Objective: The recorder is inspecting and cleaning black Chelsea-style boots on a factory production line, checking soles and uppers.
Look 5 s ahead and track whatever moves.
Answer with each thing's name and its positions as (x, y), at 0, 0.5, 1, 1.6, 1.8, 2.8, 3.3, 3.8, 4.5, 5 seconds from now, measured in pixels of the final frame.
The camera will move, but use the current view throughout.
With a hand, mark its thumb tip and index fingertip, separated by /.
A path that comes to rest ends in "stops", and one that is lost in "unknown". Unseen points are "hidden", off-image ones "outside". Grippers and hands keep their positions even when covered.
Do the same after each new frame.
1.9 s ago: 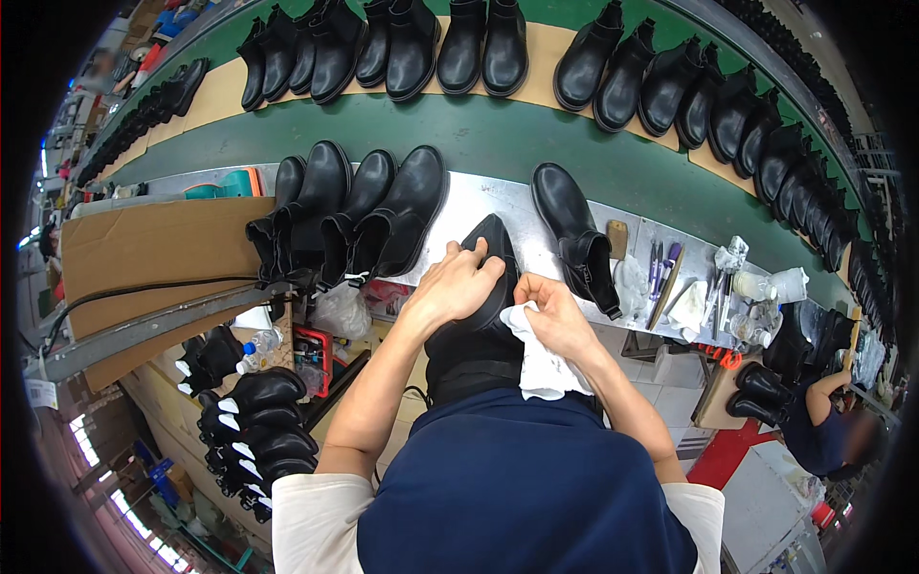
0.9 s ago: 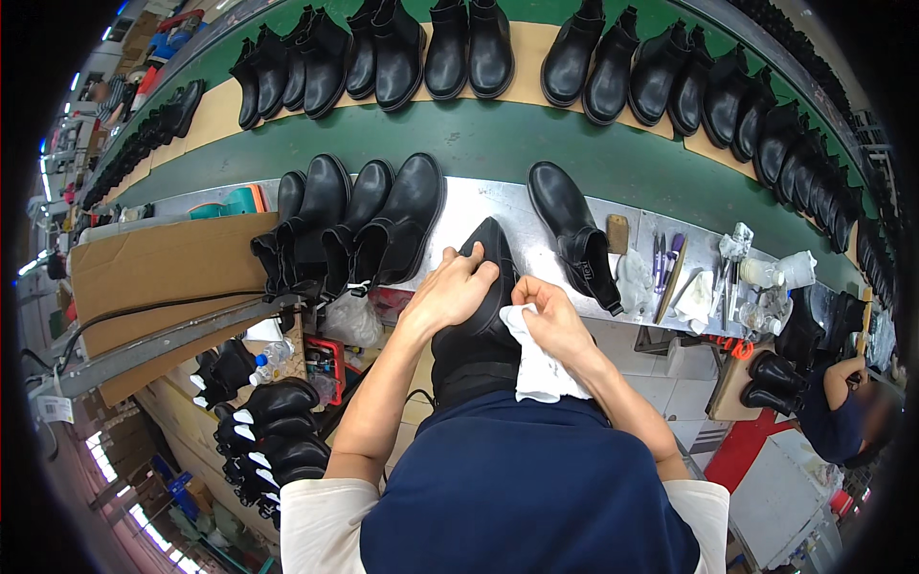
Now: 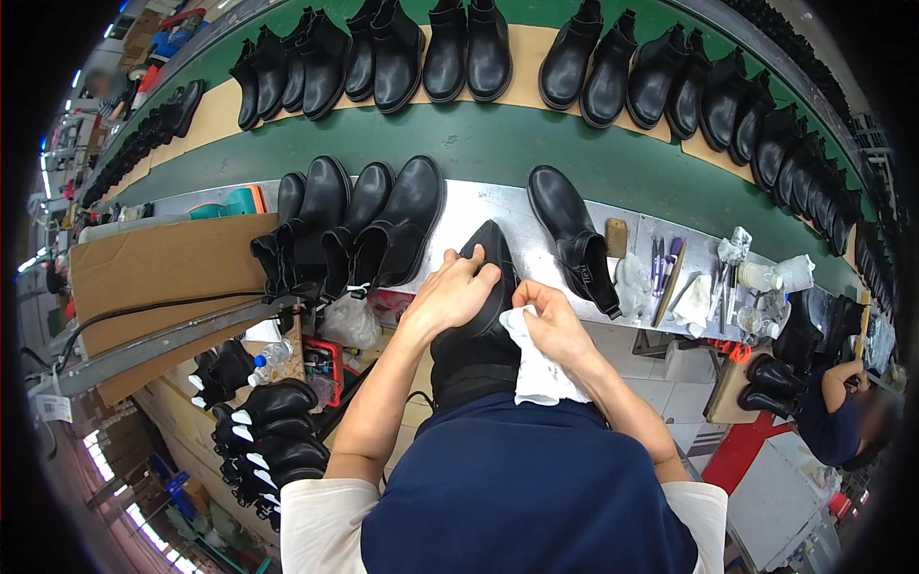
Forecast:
black Chelsea boot: (485, 278) (485, 279) (486, 277) (487, 276) (477, 285) (490, 287) (495, 283) (508, 285) (505, 276) (505, 276)
white cleaning cloth: (540, 363) (538, 367) (537, 354) (538, 360) (515, 359) (684, 265) stops
small off-white rag: (694, 301) (694, 301) (694, 301) (694, 301) (694, 301) (701, 294) (704, 283) (720, 292) stops
right hand: (513, 323)/(515, 320) (513, 319)/(514, 319) (518, 304)/(516, 303) (510, 323)/(507, 301) (493, 321)/(488, 303) (714, 295)/(715, 301) (725, 291)/(727, 296) (740, 315)/(737, 309) (727, 291)/(740, 275) (723, 295)/(744, 282)

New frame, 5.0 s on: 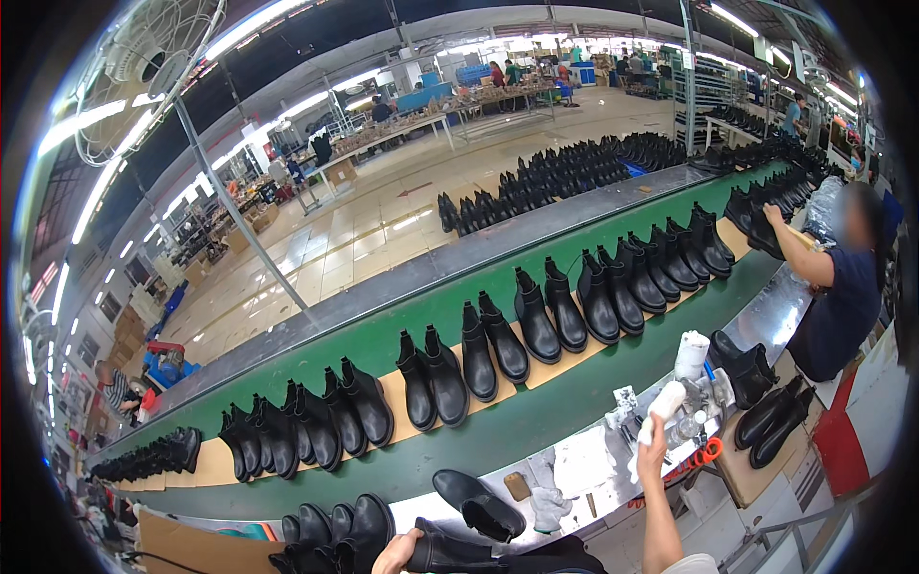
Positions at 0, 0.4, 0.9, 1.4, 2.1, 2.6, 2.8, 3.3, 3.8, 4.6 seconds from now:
black Chelsea boot: (451, 550) (406, 551) (384, 444) (387, 459) (400, 451) (393, 455) (402, 452) (416, 462) (370, 467) (371, 480)
small off-white rag: (643, 445) (677, 404) (482, 505) (448, 502) (452, 501) (454, 494) (459, 485) (476, 461) (628, 426) (645, 440)
left hand: (418, 534)/(424, 548) (365, 534)/(380, 541) (355, 474)/(364, 458) (391, 494)/(353, 482) (382, 485)/(369, 476) (415, 494)/(364, 492) (397, 488)/(364, 487) (386, 490)/(391, 480) (361, 497)/(384, 478) (353, 508)/(372, 490)
right hand: (647, 440)/(652, 416) (678, 390)/(673, 387) (478, 490)/(447, 453) (436, 489)/(424, 467) (435, 483)/(430, 469) (455, 471)/(441, 461) (455, 471)/(444, 456) (477, 439)/(485, 443) (624, 421)/(635, 420) (642, 416)/(654, 400)

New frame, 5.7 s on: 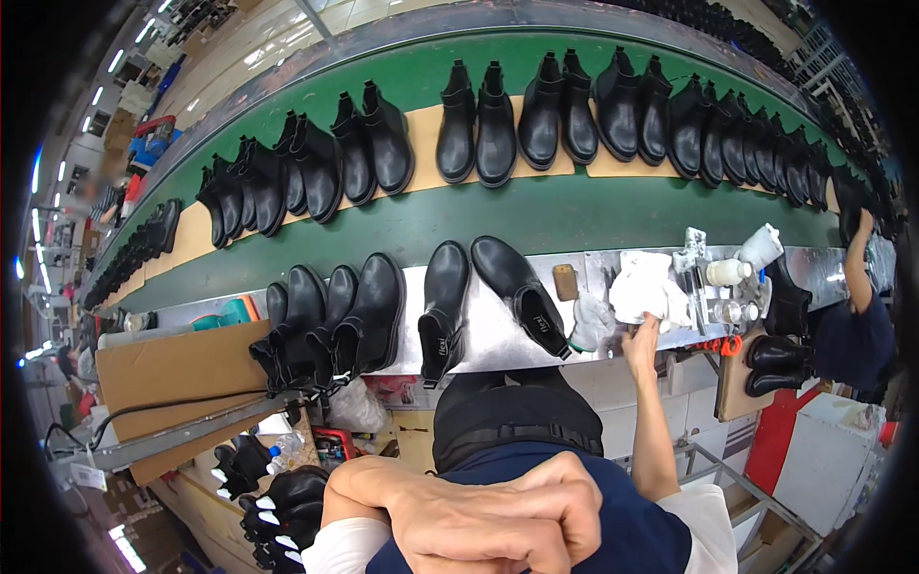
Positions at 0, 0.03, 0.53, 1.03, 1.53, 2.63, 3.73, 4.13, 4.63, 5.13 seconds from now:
black Chelsea boot: (444, 309) (444, 309) (444, 309) (381, 383) (391, 391) (421, 387) (447, 292) stops
black Chelsea boot: (520, 293) (520, 293) (520, 293) (520, 293) (520, 293) (520, 293) (537, 296) (532, 285) (502, 275) (501, 300)
flat wooden stick: hidden hidden (624, 351) (459, 390) (438, 409) (441, 414) (596, 308) (606, 312) (574, 303) (506, 343)
left hand: outside outside (451, 381)/(415, 355) (392, 344)/(403, 360) (404, 354)/(418, 364) (411, 360)/(428, 360) (447, 347)/(422, 319) (538, 350)/(502, 280) (501, 325)/(501, 298) (504, 368)/(485, 317)
right hand: (632, 333)/(648, 314) (631, 335)/(648, 313) (635, 372)/(627, 365) (488, 389)/(481, 381) (456, 407)/(473, 404) (461, 414)/(477, 408) (574, 300)/(581, 306) (595, 269)/(572, 279) (573, 293)/(560, 304) (512, 343)/(531, 356)

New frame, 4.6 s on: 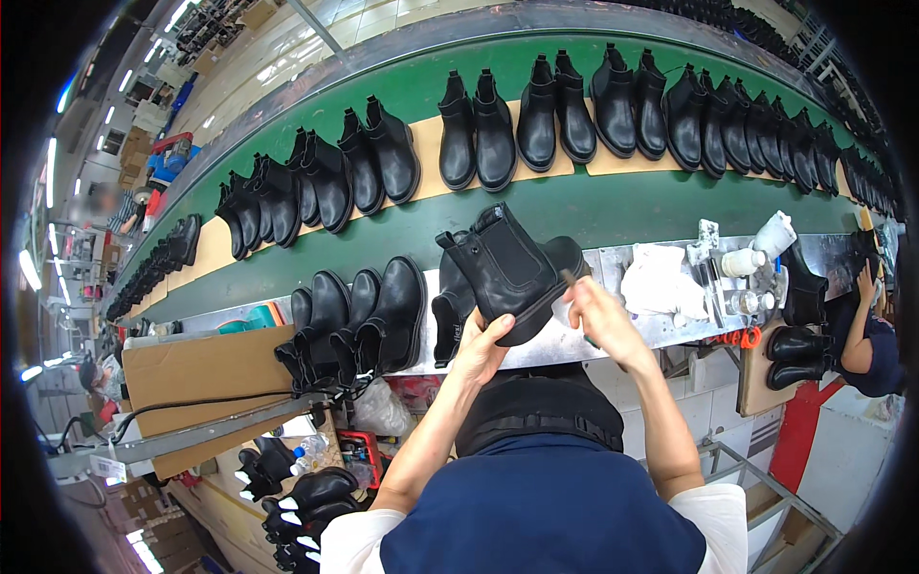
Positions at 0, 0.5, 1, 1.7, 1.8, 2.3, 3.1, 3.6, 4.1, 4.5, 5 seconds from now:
black Chelsea boot: (452, 298) (452, 298) (452, 298) (452, 298) (452, 298) (452, 298) (453, 284) (453, 281) (452, 277) (287, 200) (153, 222)
black Chelsea boot: (510, 273) (510, 296) (504, 302) (501, 302) (503, 306) (498, 306) (497, 304) (446, 297) (380, 304) (353, 197) (183, 211)
flat wooden stick: (577, 294) (511, 335) (505, 345) (501, 346) (505, 349) (513, 342) (645, 292) stops
left hand: (510, 321)/(511, 295) (515, 362)/(496, 314) (510, 373)/(496, 331) (507, 375)/(494, 332) (507, 376)/(493, 334) (514, 371)/(493, 328) (489, 335)/(463, 313) (425, 310)/(433, 300) (435, 307)/(443, 293) (301, 251)/(297, 242) (171, 229)/(170, 228)
right hand: (578, 285)/(567, 297) (520, 336)/(541, 349) (515, 351)/(541, 358) (513, 348)/(538, 359) (514, 349)/(538, 361) (523, 342)/(537, 356) (556, 306)/(567, 287) (556, 284)/(541, 265) (574, 271)/(560, 262) (541, 300)/(549, 272) (547, 328)/(554, 282)

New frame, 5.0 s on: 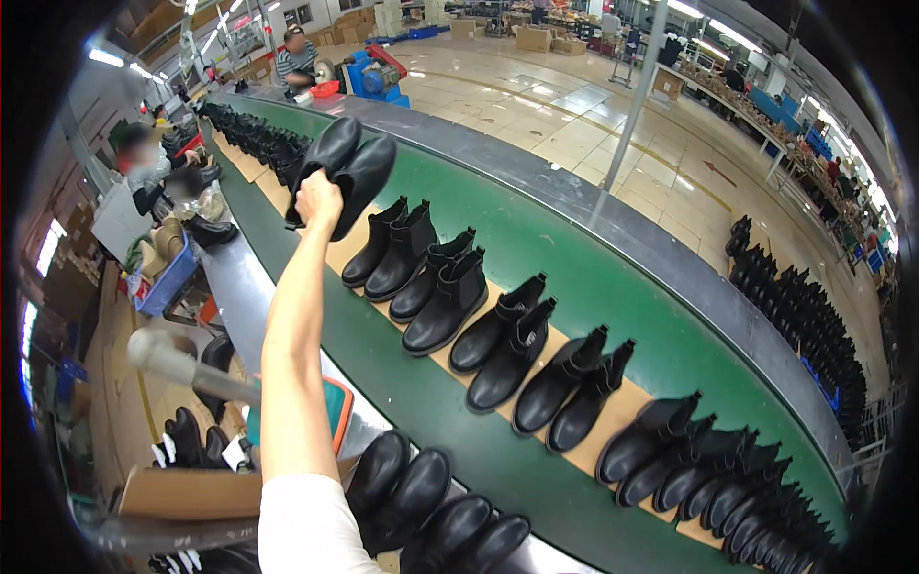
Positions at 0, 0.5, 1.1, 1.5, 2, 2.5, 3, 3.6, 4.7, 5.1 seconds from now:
black Chelsea boot: (326, 158) (346, 203) (344, 213) stops
black Chelsea boot: (362, 178) (363, 214) (362, 225) stops
black Chelsea boot: (402, 253) (402, 253) (413, 248) (560, 393) (530, 567) outside (563, 537) outside (594, 542) (590, 542)
black Chelsea boot: (373, 244) (373, 244) (364, 255) (630, 366) (561, 569) outside outside outside (629, 554) (624, 548)
left hand: (333, 186)/(333, 179) (348, 217)/(331, 215) (395, 227)/(391, 228) (606, 446)/(608, 439) (517, 549)/(516, 544) (531, 557)/(528, 559) (537, 559)/(558, 564) outside (566, 531)/(574, 537) (560, 533)/(564, 543)
right hand: outside (564, 541)/(591, 525) (604, 521)/(617, 513) (657, 565)/(668, 543) outside/(588, 563) outside outside/(620, 570) outside/(588, 566) (647, 573)/(630, 559) (639, 567)/(617, 557)

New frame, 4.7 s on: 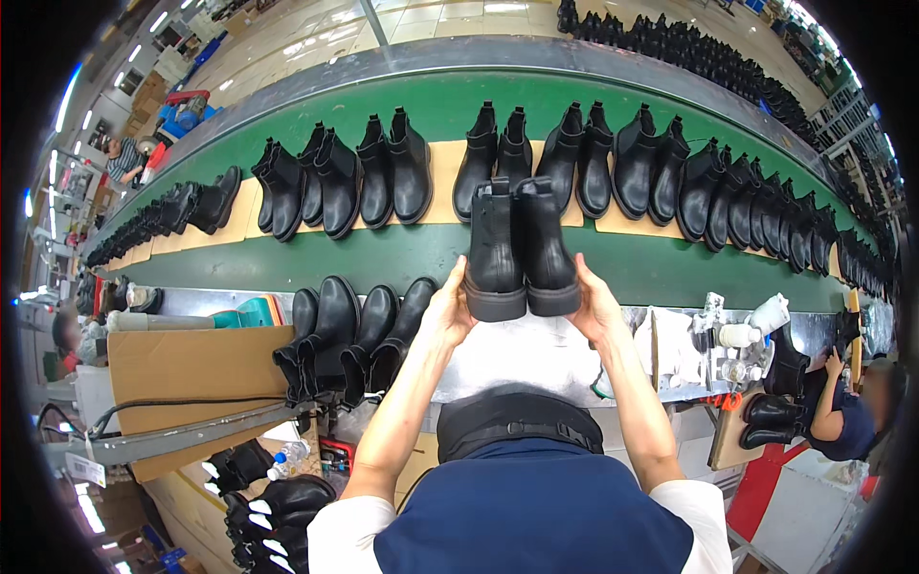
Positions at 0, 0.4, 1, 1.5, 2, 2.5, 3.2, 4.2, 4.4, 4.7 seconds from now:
flat wooden stick: (655, 353) (655, 353) (655, 353) (655, 353) (655, 353) (655, 353) (655, 353) (655, 353) (655, 353) (659, 333)
black Chelsea boot: (492, 253) (499, 261) (472, 346) (474, 357) (476, 355) (501, 275) (489, 274) (498, 368) (497, 364) (503, 350)
black Chelsea boot: (546, 250) (548, 255) (580, 345) (575, 356) (581, 350) (555, 276) (572, 283) (576, 329) stops
left hand: (459, 259)/(480, 266) (466, 269)/(482, 280) (469, 304)/(505, 307) (500, 319)/(479, 307) (480, 350)/(496, 343) (472, 280)/(488, 286) (469, 270)/(470, 280) (465, 378)/(475, 337) (467, 395)/(476, 365) (489, 369)/(471, 357)
right hand: (581, 258)/(557, 258) (577, 262)/(553, 270) (593, 306)/(560, 306) (555, 327)/(556, 336) (594, 324)/(565, 326) (576, 271)/(551, 283) (593, 278)/(567, 294) (577, 330)/(567, 330) (604, 334)/(606, 326) (659, 341)/(663, 337)

